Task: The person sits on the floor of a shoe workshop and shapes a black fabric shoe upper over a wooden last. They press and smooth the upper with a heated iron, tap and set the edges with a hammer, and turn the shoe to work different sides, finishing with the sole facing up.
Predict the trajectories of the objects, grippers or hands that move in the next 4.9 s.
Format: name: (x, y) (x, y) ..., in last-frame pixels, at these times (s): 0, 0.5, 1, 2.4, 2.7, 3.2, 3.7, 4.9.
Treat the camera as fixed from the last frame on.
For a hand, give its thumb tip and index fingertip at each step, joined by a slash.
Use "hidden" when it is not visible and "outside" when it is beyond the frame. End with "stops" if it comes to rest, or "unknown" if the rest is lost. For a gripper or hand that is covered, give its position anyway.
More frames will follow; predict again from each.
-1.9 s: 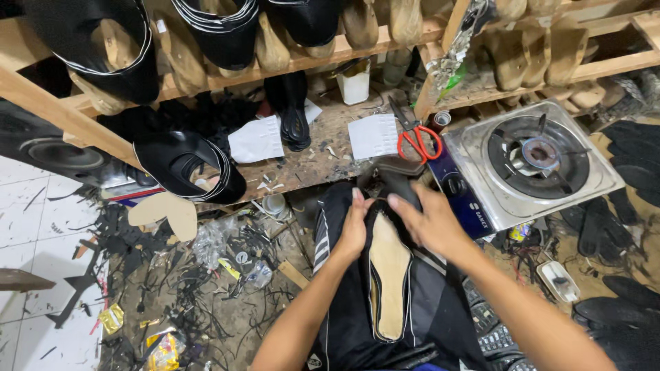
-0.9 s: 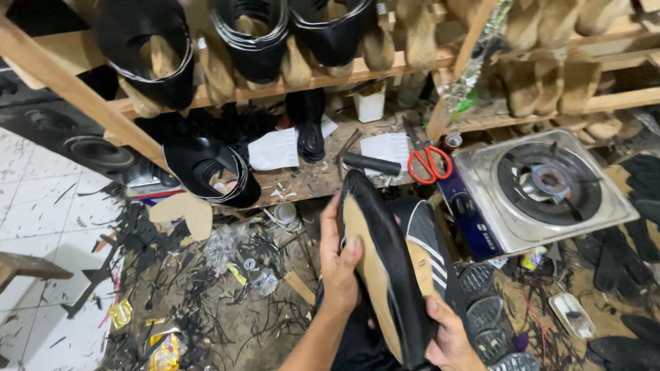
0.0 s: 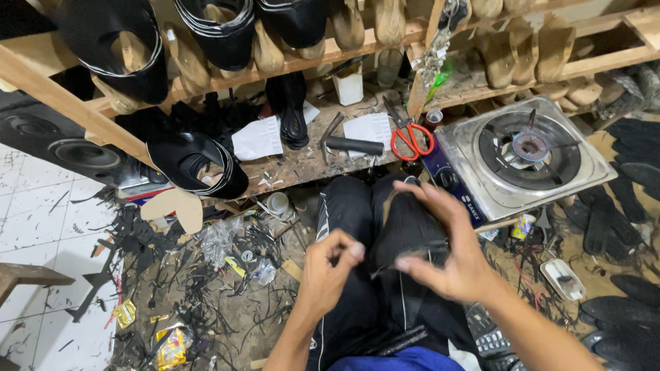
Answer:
black shoe upper on wooden last: (407, 235) (382, 252) (376, 256) (378, 259) (377, 261) (378, 218) (383, 247) (384, 215)
left hand: (365, 258)/(361, 244) (390, 246)/(378, 191) (381, 253)/(373, 197) (372, 245)/(371, 200) (383, 261)/(374, 208) (382, 233)/(376, 186) (380, 259)/(381, 215) (377, 240)/(372, 171)
right hand: (407, 265)/(427, 198) (386, 236)/(385, 193) (385, 229)/(377, 193) (375, 244)/(384, 202) (391, 259)/(385, 208) (391, 246)/(393, 205) (394, 275)/(395, 239) (393, 265)/(411, 216)

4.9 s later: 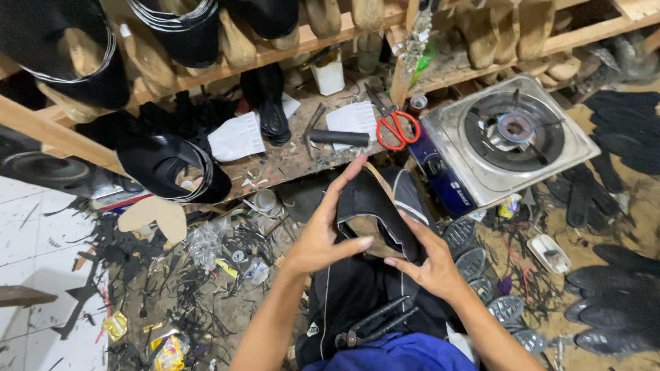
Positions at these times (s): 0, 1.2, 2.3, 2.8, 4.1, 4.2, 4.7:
black shoe upper on wooden last: (375, 214) (369, 233) (370, 235) (377, 239) (371, 243) stops
metal lasting pincers: (377, 323) (377, 323) (405, 279) (410, 264) (401, 328) stops
left hand: (370, 244)/(360, 171) (369, 232)/(336, 165) (378, 225)/(366, 186) (383, 245)/(380, 206) (376, 217)/(370, 186) (376, 217)/(370, 186) (375, 219)/(368, 181)
right hand: (387, 262)/(403, 212) (387, 275)/(387, 226) (408, 277)/(396, 285) (405, 285)/(393, 274) (369, 195)/(357, 191) (368, 196)/(360, 192) (369, 205)/(350, 171)

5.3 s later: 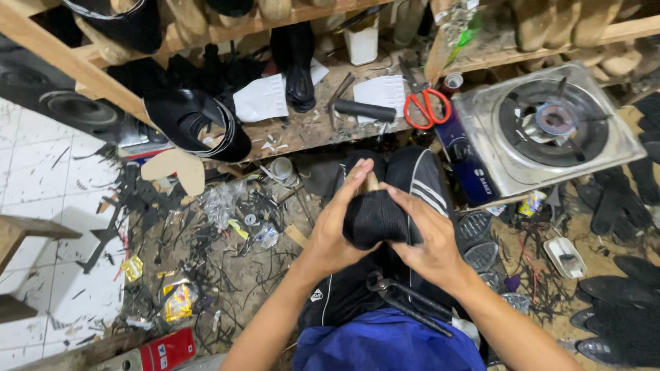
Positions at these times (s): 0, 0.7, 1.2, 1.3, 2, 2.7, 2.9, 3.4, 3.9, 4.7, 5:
black shoe upper on wooden last: (374, 214) (366, 232) (362, 227) (366, 231) (407, 186) (388, 177) (385, 173) (381, 173) (385, 170) (396, 165) (394, 167)
metal lasting pincers: (406, 301) (406, 301) (406, 301) (406, 301) (406, 301) (403, 232) (400, 214) (388, 205) (389, 202) (427, 196) (428, 204)
left hand: (385, 233)/(364, 172) (373, 258)/(360, 200) (371, 253)/(353, 197) (372, 254)/(357, 200) (387, 216)/(379, 165) (362, 178)/(359, 169) (367, 196)/(364, 170) (361, 192)/(364, 173) (380, 178)/(375, 158) (400, 174)/(410, 144) (409, 168)/(412, 141)
right hand: (388, 233)/(392, 187) (385, 243)/(383, 223) (385, 243)/(390, 227) (400, 246)/(393, 229) (420, 228)/(451, 194) (392, 256)/(400, 254) (393, 232)/(386, 218) (375, 209)/(385, 208) (381, 211)/(394, 208) (429, 220)/(427, 201) (428, 224)/(428, 212)

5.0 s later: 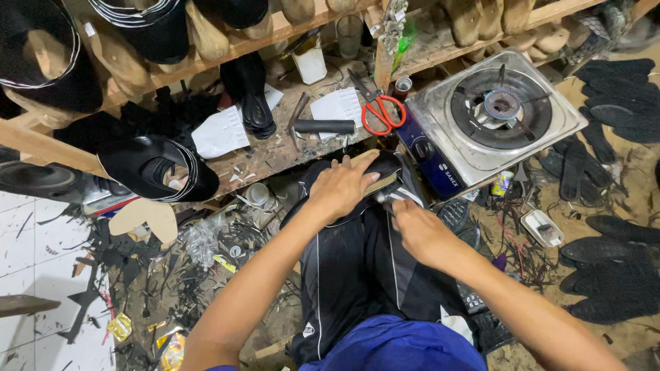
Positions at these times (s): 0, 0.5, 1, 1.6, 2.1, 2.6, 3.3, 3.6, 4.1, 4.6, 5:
black shoe upper on wooden last: (361, 177) (357, 190) (352, 194) (355, 194) (350, 193) (353, 191) (351, 189) (346, 191) (343, 189) (350, 198) (361, 197)
black-handled hammer: (319, 127) (319, 127) (319, 127) (319, 127) (319, 127) (319, 127) (319, 127) (319, 127) (314, 126) (320, 104) (431, 234)
metal lasting pincers: (397, 209) (384, 235) (356, 236) (349, 233) (353, 232) (357, 229) (361, 227) (379, 316) (391, 317) stops
left hand: (374, 176)/(373, 149) (339, 221)/(342, 178) (330, 237)/(327, 198) (330, 236)/(331, 197) (325, 224)/(328, 196) (330, 221)/(330, 192) (334, 212)/(336, 183) (335, 206)/(334, 177) (329, 226)/(322, 188) (325, 226)/(319, 198) (333, 224)/(328, 197)
right hand: (404, 227)/(401, 216) (375, 251)/(371, 248) (345, 249)/(353, 242) (366, 251)/(361, 240) (370, 247)/(365, 238) (366, 247)/(369, 238) (356, 242)/(363, 235) (378, 327)/(368, 305) (317, 129)/(316, 115) (324, 132)/(327, 106) (380, 242)/(381, 229)

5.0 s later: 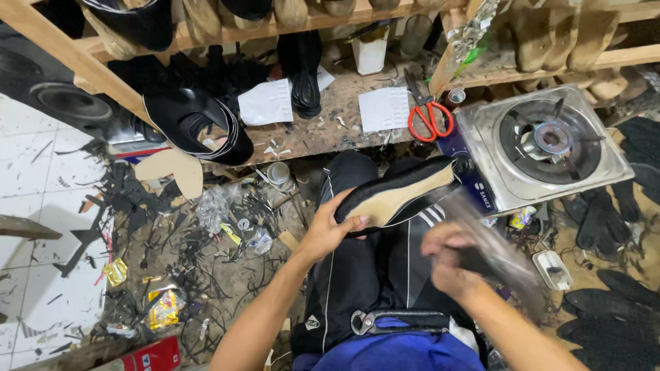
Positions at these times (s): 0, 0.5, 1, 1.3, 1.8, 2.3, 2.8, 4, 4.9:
black shoe upper on wooden last: (398, 196) (403, 192) (399, 196) (397, 197) (399, 188) (392, 187) (384, 180) (401, 177) (395, 179)
black-handled hammer: (480, 245) (396, 228) (442, 214) (454, 204) (444, 130) (367, 109) (376, 114) stops
metal lasting pincers: (398, 323) (398, 323) (398, 323) (398, 323) (398, 323) (398, 323) (398, 323) (427, 216) (425, 220)
left hand: (365, 217)/(364, 189) (369, 223)/(366, 193) (368, 222)/(364, 194) (367, 224)/(363, 194) (334, 211)/(358, 184) (325, 211)/(346, 180) (327, 176)/(337, 162) (398, 195)/(401, 159) (363, 210)/(368, 182)
right hand: (420, 243)/(424, 230) (401, 254)/(407, 240) (433, 230)/(439, 213) (447, 226)/(454, 214) (443, 153)/(448, 158) (375, 118)/(376, 103) (413, 203)/(414, 189) (418, 239)/(413, 225) (407, 231)/(404, 224)

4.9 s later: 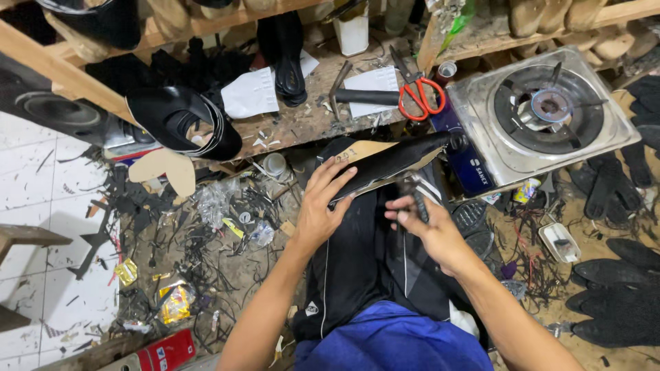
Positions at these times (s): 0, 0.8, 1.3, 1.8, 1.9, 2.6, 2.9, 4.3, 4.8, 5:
black shoe upper on wooden last: (382, 163) (383, 165) (387, 159) (389, 156) (388, 154) (388, 154) (389, 151) (374, 159) stops
metal lasting pincers: (418, 202) (385, 209) (399, 193) (400, 190) (403, 187) (418, 182) (426, 173) (412, 270) (420, 298) (420, 298)
left hand: (352, 197)/(353, 168) (353, 203)/(357, 168) (368, 182)/(372, 151) (380, 174)/(382, 139) (382, 173)/(385, 135) (394, 164)/(398, 126) (392, 165)/(395, 131) (403, 158)/(401, 136) (405, 168)/(402, 140) (380, 190)/(378, 138)
right hand: (397, 215)/(394, 208) (381, 222)/(389, 215) (408, 214)/(407, 195) (412, 210)/(409, 192) (420, 209)/(415, 192) (438, 204)/(430, 181) (438, 198)/(435, 179) (426, 283)/(410, 266) (366, 108)/(360, 84) (369, 110)/(356, 88)

